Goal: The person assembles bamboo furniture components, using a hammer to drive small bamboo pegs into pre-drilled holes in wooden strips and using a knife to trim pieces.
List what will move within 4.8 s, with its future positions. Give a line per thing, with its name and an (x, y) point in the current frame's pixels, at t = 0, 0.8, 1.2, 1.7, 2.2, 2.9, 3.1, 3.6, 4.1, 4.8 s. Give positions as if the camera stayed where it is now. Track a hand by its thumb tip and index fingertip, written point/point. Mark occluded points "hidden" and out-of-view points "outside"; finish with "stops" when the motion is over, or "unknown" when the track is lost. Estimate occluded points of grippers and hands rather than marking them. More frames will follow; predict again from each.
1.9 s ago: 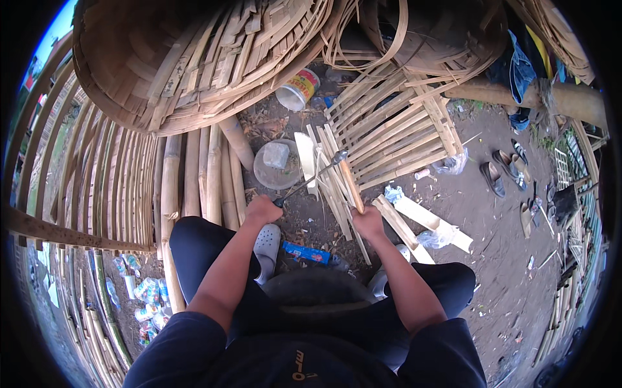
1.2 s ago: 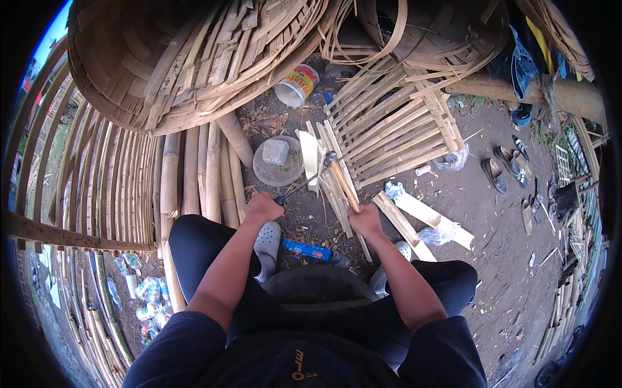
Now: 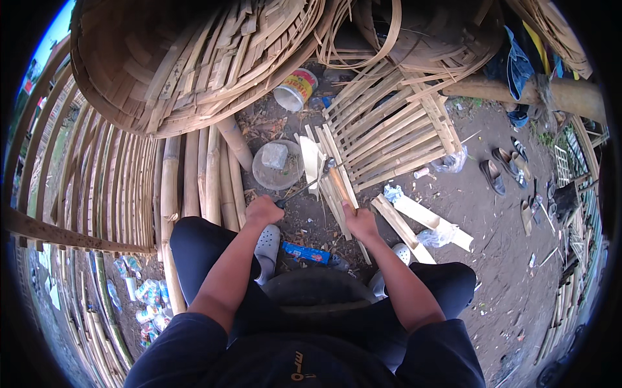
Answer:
wooden-handled hammer: (340, 185) (340, 186) (344, 202) (340, 179) (341, 181) (340, 184) (339, 184) (339, 186) (349, 157) (339, 182)
long dark knife: (304, 187) (305, 188) (310, 201) (300, 179) (307, 187) (308, 187) (307, 187) (307, 188) (310, 182) (304, 182)
wide pale split bamboo piece: (310, 162) (312, 163) (326, 178) (293, 155) (309, 161) (313, 159) (310, 159) (310, 160) (308, 159) (300, 156)
right hand: (345, 204)/(352, 221) (351, 201)/(357, 218) (345, 208)/(351, 224) (346, 196)/(351, 217) (347, 199)/(348, 221) (347, 201)/(350, 222) (346, 202)/(350, 223) (345, 203)/(350, 224) (355, 183)/(355, 200) (347, 197)/(352, 215)

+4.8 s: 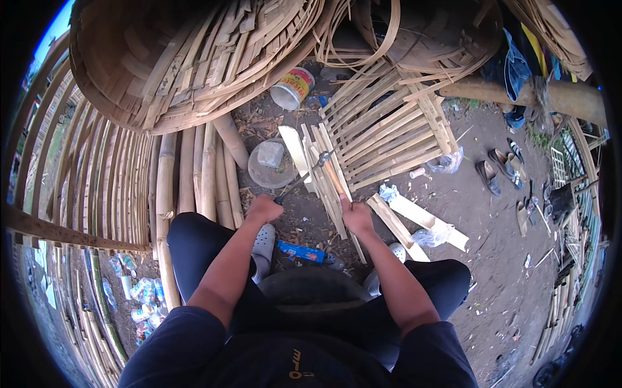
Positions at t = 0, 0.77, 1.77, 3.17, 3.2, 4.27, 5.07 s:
wooden-handled hammer: (334, 180) (338, 192) (364, 172) (329, 186) (331, 185) (329, 197) (374, 154)
long dark knife: (299, 180) (314, 203) (314, 181) (295, 187) (296, 187) (286, 173) (302, 180)
wide pale split bamboo piece: (295, 154) (331, 186) (310, 159) (300, 162) (302, 161) (274, 155) (299, 157)
right hand: (342, 196)/(348, 213) (342, 204)/(348, 220) (354, 195)/(356, 209) (336, 202)/(341, 219) (337, 202)/(342, 219) (331, 207)/(333, 223) (364, 184)/(355, 198)

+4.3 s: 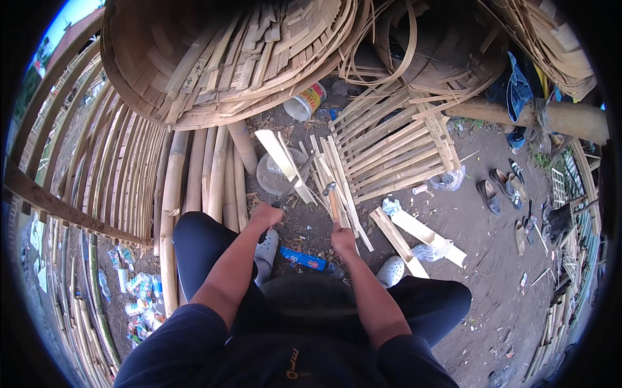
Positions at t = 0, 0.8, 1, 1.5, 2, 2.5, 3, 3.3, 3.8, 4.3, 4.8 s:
wooden-handled hammer: (334, 208) (381, 168) (359, 190) (340, 182) (341, 190) (335, 203) (334, 215) (341, 196) (343, 199) (334, 210) (342, 216)
long dark knife: (294, 181) (310, 189) (311, 189) (310, 196) (314, 195) (322, 197) (321, 197) (312, 196) (315, 198) (323, 199) (328, 201)
wide pale split bamboo piece: (284, 163) (308, 167) (309, 167) (315, 169) (318, 168) (328, 166) (324, 169) (312, 168) (320, 171) (329, 167) (327, 174)
left hand: (277, 218)/(274, 222) (282, 218)/(277, 214) (282, 214)/(276, 216) (291, 221)/(284, 217) (292, 221)/(287, 217) (302, 222)/(294, 218) (301, 225)/(295, 223) (293, 224)/(287, 223) (300, 227)/(292, 224) (308, 227)/(301, 228) (308, 226)/(304, 231)
right hand: (336, 218)/(336, 234) (370, 195)/(361, 209) (347, 210)/(341, 219) (333, 208)/(331, 219) (337, 215)/(338, 224) (336, 227)/(338, 239) (339, 235)/(341, 249) (337, 222)/(338, 231) (337, 220)/(339, 232) (337, 232)/(339, 243) (345, 237)/(346, 249)

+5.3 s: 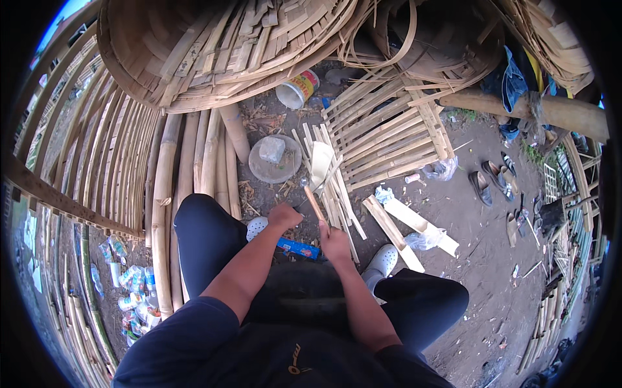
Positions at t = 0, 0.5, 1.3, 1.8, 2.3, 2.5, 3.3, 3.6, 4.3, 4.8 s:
wooden-handled hammer: (314, 203) (322, 184) (330, 183) (368, 181) (344, 183) (357, 138) (336, 194) (376, 135) (338, 183) (340, 180)
long dark knife: (316, 191) (309, 188) (303, 187) (307, 176) (306, 176) (303, 183) (314, 192) (305, 178) (309, 180) (311, 181)
wide pale split bamboo piece: (321, 165) (309, 164) (298, 158) (308, 151) (299, 152) (307, 157) (320, 166) (298, 153) (301, 154) (307, 152)
left hand: (297, 216)/(291, 215) (292, 215)/(286, 219) (289, 215)/(288, 223) (281, 202)/(275, 204) (272, 200)/(268, 198) (272, 204)/(267, 203) (281, 209)/(276, 211) (279, 209)/(275, 212) (284, 208)/(280, 211) (286, 207)/(282, 210)
right hand: (323, 222)/(329, 235) (326, 212)/(330, 225) (332, 209)/(331, 224) (363, 202)/(356, 217) (347, 196)/(347, 212) (356, 165)/(354, 183) (337, 203)/(340, 218) (369, 161)/(364, 181) (341, 196)/(346, 210) (344, 195)/(349, 207)

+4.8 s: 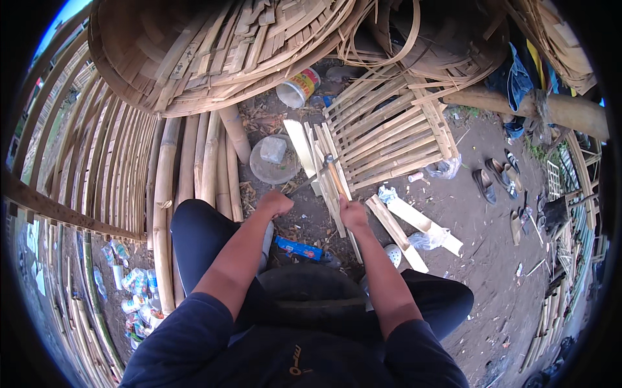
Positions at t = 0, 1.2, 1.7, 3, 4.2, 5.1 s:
wooden-handled hammer: (336, 180) (334, 191) (338, 188) (351, 161) (326, 192) (330, 199)
long dark knife: (307, 182) (309, 191) (309, 190) (312, 187) (298, 203) (297, 202)
wide pale split bamboo piece: (302, 153) (308, 158) (303, 157) (300, 154) (291, 175) (289, 170)
left hand: (283, 210)/(279, 213) (285, 212)/(282, 215) (286, 215)/(285, 220) (286, 220)/(283, 225) (276, 226)/(275, 228) (281, 226)/(280, 229)
right hand: (341, 195)/(347, 208) (338, 197)/(345, 211) (341, 201)/(345, 214) (348, 182)/(346, 194) (330, 204)/(331, 220) (334, 213)/(334, 228)

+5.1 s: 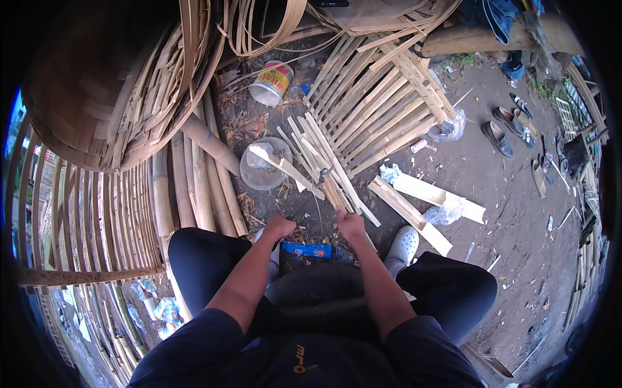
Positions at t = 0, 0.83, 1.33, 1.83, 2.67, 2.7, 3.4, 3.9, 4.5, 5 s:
wooden-handled hammer: (332, 193) (338, 199) (326, 201) (321, 205) (325, 198) (324, 199) (311, 218) (315, 216) (312, 214) (300, 217)
long dark knife: (301, 202) (308, 201) (307, 196) (293, 187) (302, 200) (300, 202) (287, 215) (290, 214) (293, 213) (296, 220)
wide pale split bamboo piece: (286, 170) (285, 172) (275, 159) (251, 156) (306, 149) (304, 151) (275, 153) (273, 153) (278, 151) (297, 164)
left hand: (290, 229)/(288, 233) (295, 230)/(294, 233) (296, 227)/(295, 230) (292, 219)/(291, 216) (291, 231)/(280, 227) (291, 232)/(279, 229) (282, 239)/(276, 236) (283, 241)/(277, 238) stops
right hand: (338, 207)/(343, 222) (340, 211)/(345, 223) (337, 219)/(344, 231) (334, 223)/(343, 236) (331, 219)/(342, 229) (328, 222)/(340, 229) (326, 236)/(333, 235) (326, 235)/(333, 234) (322, 231)/(328, 231) (316, 234)/(324, 236)

